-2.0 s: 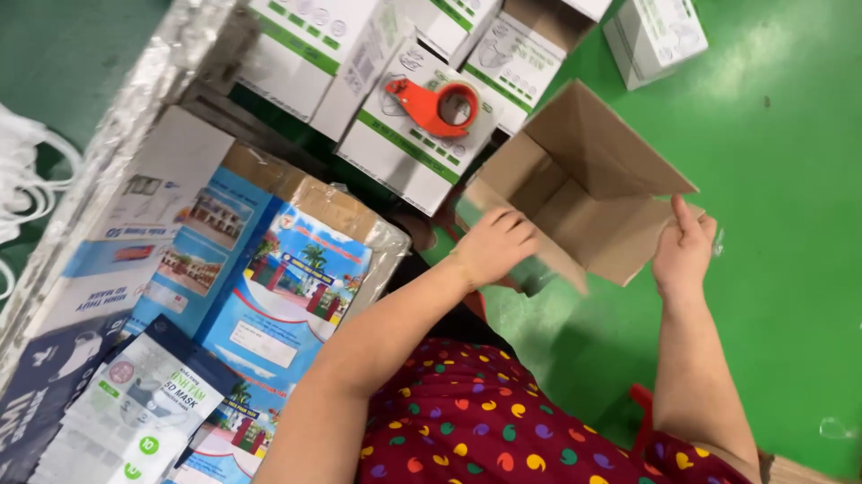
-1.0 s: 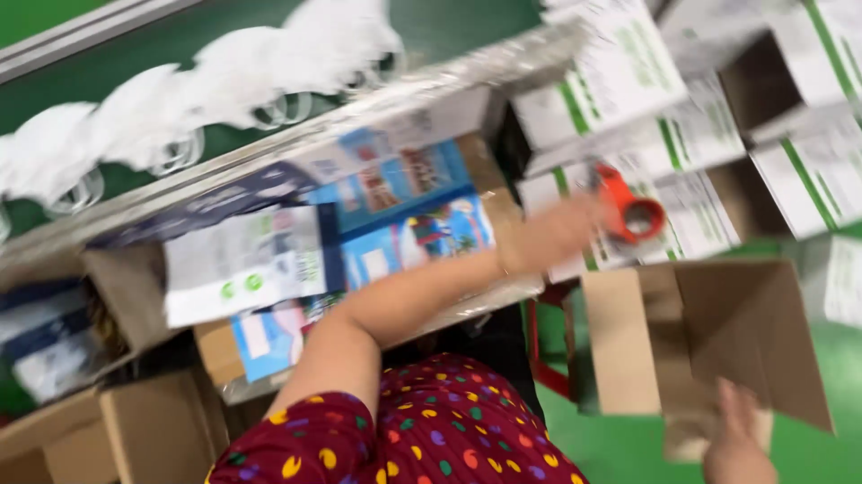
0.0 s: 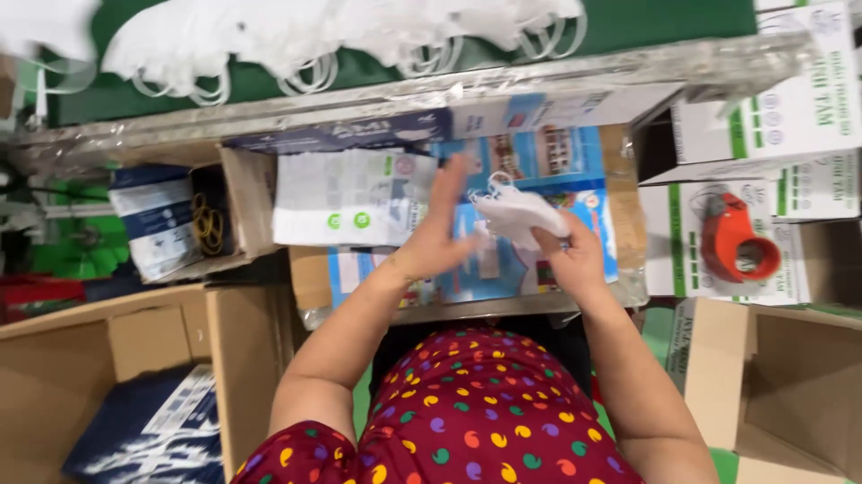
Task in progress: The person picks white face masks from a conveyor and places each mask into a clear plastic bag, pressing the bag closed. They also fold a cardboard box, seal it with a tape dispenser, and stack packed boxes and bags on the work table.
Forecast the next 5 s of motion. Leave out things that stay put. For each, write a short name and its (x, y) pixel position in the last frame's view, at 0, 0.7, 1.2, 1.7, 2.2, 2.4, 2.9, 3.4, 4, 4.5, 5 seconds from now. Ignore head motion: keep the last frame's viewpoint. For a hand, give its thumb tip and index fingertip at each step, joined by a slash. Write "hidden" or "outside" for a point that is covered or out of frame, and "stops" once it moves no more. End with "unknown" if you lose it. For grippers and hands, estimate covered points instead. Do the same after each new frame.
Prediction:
stack of white masks: (523, 215) (550, 249) (525, 219) (524, 231) (502, 238) hidden hidden hidden hidden hidden hidden
stack of white masks: (519, 16) (519, 16) (519, 16) (519, 16) (519, 16) (519, 16) (519, 16) (519, 16) (590, 53) (478, 259) (493, 269)
plastic mask bag with navy strip: (397, 198) (407, 195) (410, 193) (471, 201) (473, 268) (465, 272) (472, 279) (538, 207) (548, 196) stops
left hand: (484, 237)/(467, 161) (455, 215)/(460, 189) (455, 212)/(446, 192) (480, 235)/(471, 229) (473, 218)/(470, 211) (480, 226)/(477, 220) (491, 244)/(486, 236) (509, 105)/(506, 71) (542, 93)/(549, 68) (457, 270)/(469, 208) (479, 264)/(501, 219)
right hand: (535, 229)/(542, 210) (570, 262)/(560, 242) (544, 242)/(541, 215) (514, 227)/(522, 217) (492, 258)/(492, 236) (494, 272)/(483, 253) (500, 247)/(498, 237) (567, 223)/(576, 203) (544, 243)/(571, 209) (491, 276)/(513, 225) (491, 271)/(500, 245)

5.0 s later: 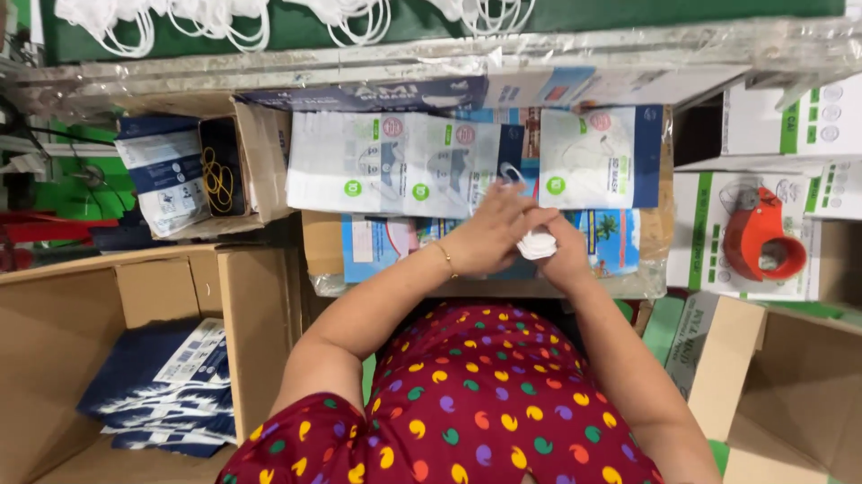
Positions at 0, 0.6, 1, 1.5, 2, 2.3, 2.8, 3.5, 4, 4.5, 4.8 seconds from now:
stack of white masks: (536, 242) (551, 225) (532, 222) (535, 236) (527, 243) hidden hidden hidden hidden hidden hidden
stack of white masks: (485, 11) (485, 11) (485, 11) (485, 11) (485, 11) (485, 11) (485, 11) outside (538, 167) (543, 231) (505, 241)
plastic mask bag with navy strip: (462, 167) (454, 150) (483, 177) (499, 252) (500, 245) (501, 249) (494, 275) (584, 153) (583, 163) stops
left hand: (509, 238)/(534, 190) (496, 181)/(498, 164) (514, 223)/(511, 209) (517, 203)/(513, 176) (515, 212)/(512, 210) (523, 214)/(519, 210) (517, 226)/(515, 216) outside (503, 197)/(510, 169) (502, 218)/(544, 179) (556, 44)/(560, 6)
right hand: (520, 246)/(530, 218) (571, 244)/(569, 220) (549, 233)/(559, 210) (532, 243)/(531, 226) (528, 253)/(528, 238) (528, 261)/(530, 248) (532, 236)/(531, 231) (619, 187)/(654, 159) (546, 191)/(542, 169) (530, 231)/(534, 209) (519, 254)/(518, 235)

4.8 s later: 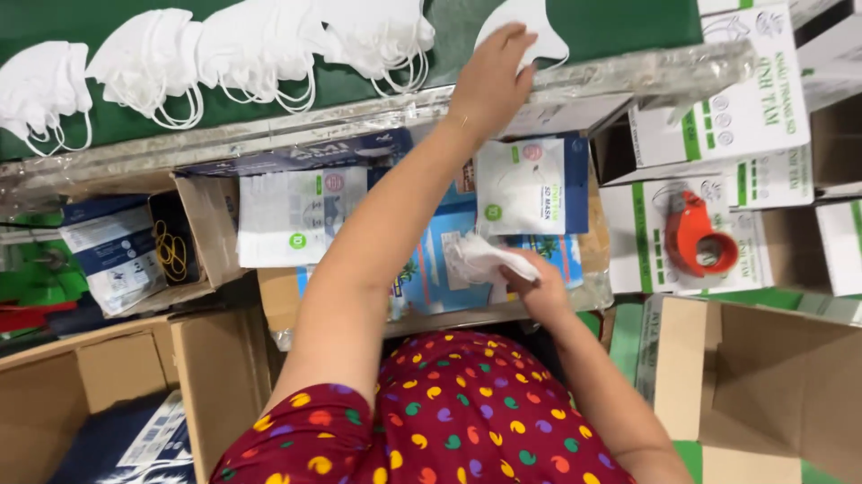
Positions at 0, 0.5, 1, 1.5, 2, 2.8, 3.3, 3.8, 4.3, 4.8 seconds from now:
stack of white masks: (488, 261) (554, 257) (456, 230) (461, 265) (429, 252) (469, 222) hidden hidden hidden hidden
stack of white masks: (377, 34) (377, 34) (377, 34) (377, 34) (377, 34) (377, 34) (377, 34) (377, 34) (557, 4) (450, 193)
single white mask: (525, 27) (570, 34) hidden hidden hidden hidden hidden hidden hidden hidden
plastic mask bag with navy strip: (323, 215) (323, 215) (323, 215) (351, 174) (368, 177) (437, 263) (456, 253) (515, 227) (581, 167) (556, 170)
left hand: (530, 76)/(532, 43) (542, 45)/(541, 49) (466, 251)/(470, 177) (427, 200)/(431, 177) (429, 183)/(422, 173) (463, 211)/(456, 187) (466, 210)/(461, 206) (492, 179)/(496, 158) (552, 27)/outside (437, 214)/(444, 195)
right hand: (504, 274)/(503, 256) (556, 273)/(554, 254) (492, 245)/(511, 197) (508, 257)/(502, 238) (495, 260)/(481, 238) (490, 250)/(488, 235) (498, 255)/(498, 233) (561, 223)/(557, 222) (538, 230)/(558, 189) (574, 167)/(587, 148)

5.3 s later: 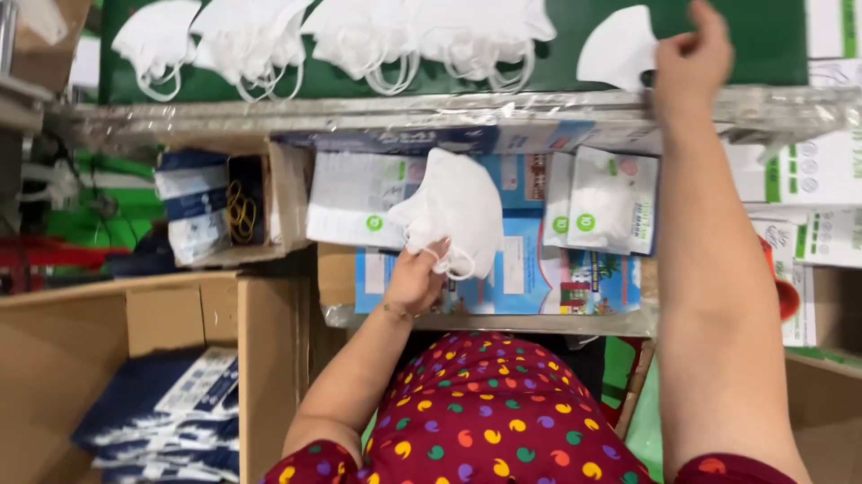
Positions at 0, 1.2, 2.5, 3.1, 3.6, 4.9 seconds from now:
stack of white masks: (451, 208) (486, 184) (561, 263) (498, 234) (520, 235) hidden
plastic mask bag with navy strip: (391, 195) (391, 195) (429, 181) (455, 180) (485, 252) (534, 264)
left hand: (441, 245)/(447, 231) (487, 220)/(486, 200) (463, 205)/(462, 194) (486, 208)/(476, 202) (492, 212)/(491, 196) (552, 223)/(543, 214)
right hand: (668, 52)/(699, 4) (525, 226)/(539, 183) (558, 257)/(548, 228) (513, 242)/(516, 216) (516, 252)/(514, 235) (573, 245)/(569, 237)

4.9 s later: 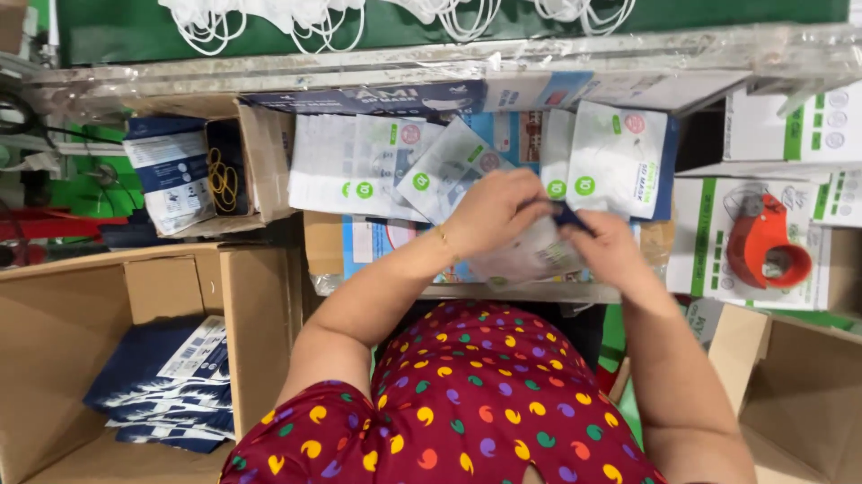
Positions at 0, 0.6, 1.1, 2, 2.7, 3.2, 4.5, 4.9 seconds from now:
stack of white masks: (582, 11) outside (587, 176) (656, 349) (513, 258) (536, 248) hidden hidden
plastic mask bag with navy strip: (525, 249) (593, 173) (606, 150) (606, 150) (606, 150) (606, 150) (519, 136) (532, 229)
plastic mask bag with navy strip: (451, 168) (451, 168) (451, 168) (463, 178) (478, 194) (505, 260) (575, 165) (525, 249)
left hand: (544, 206)/(535, 198) (623, 23)/outside (536, 210)/(547, 168) (493, 227)/(500, 205) (498, 251)/(487, 244) (510, 233)/(506, 204) (549, 174)/(508, 139) (488, 258)/(471, 167)
right hand: (568, 229)/(564, 222) (621, 182)/(655, 155) (595, 239)/(625, 189) (577, 286)/(573, 267) (521, 265)/(531, 237) (525, 275)/(522, 257) (604, 175)/(616, 162) (552, 271)/(623, 198)

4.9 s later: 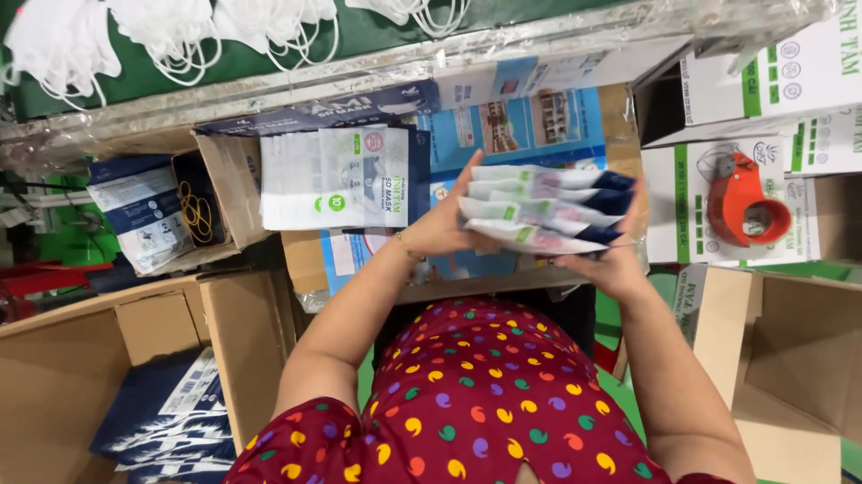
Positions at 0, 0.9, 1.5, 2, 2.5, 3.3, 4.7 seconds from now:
stack of white masks: (404, 8) (404, 8) (404, 8) (404, 8) (404, 8) (577, 162) (508, 212)
plastic mask bag with navy strip: (545, 215) (766, 412) hidden hidden hidden hidden hidden
plastic mask bag with navy strip: (541, 237) (800, 432) (808, 418) (811, 383) (793, 379) stops
left hand: (497, 244)/(482, 148) (563, 257)/(583, 231) (570, 259)/(587, 237) (571, 253)/(586, 231) (565, 179)/(577, 149) (523, 183)/(523, 140) (455, 156)/(443, 158)
right hand: (563, 258)/(640, 183) (814, 392)/(816, 400) (768, 382)/(814, 385) (753, 389)/(794, 383) (810, 327)/(829, 319) (592, 185)/(604, 151) (524, 215)/(524, 193)

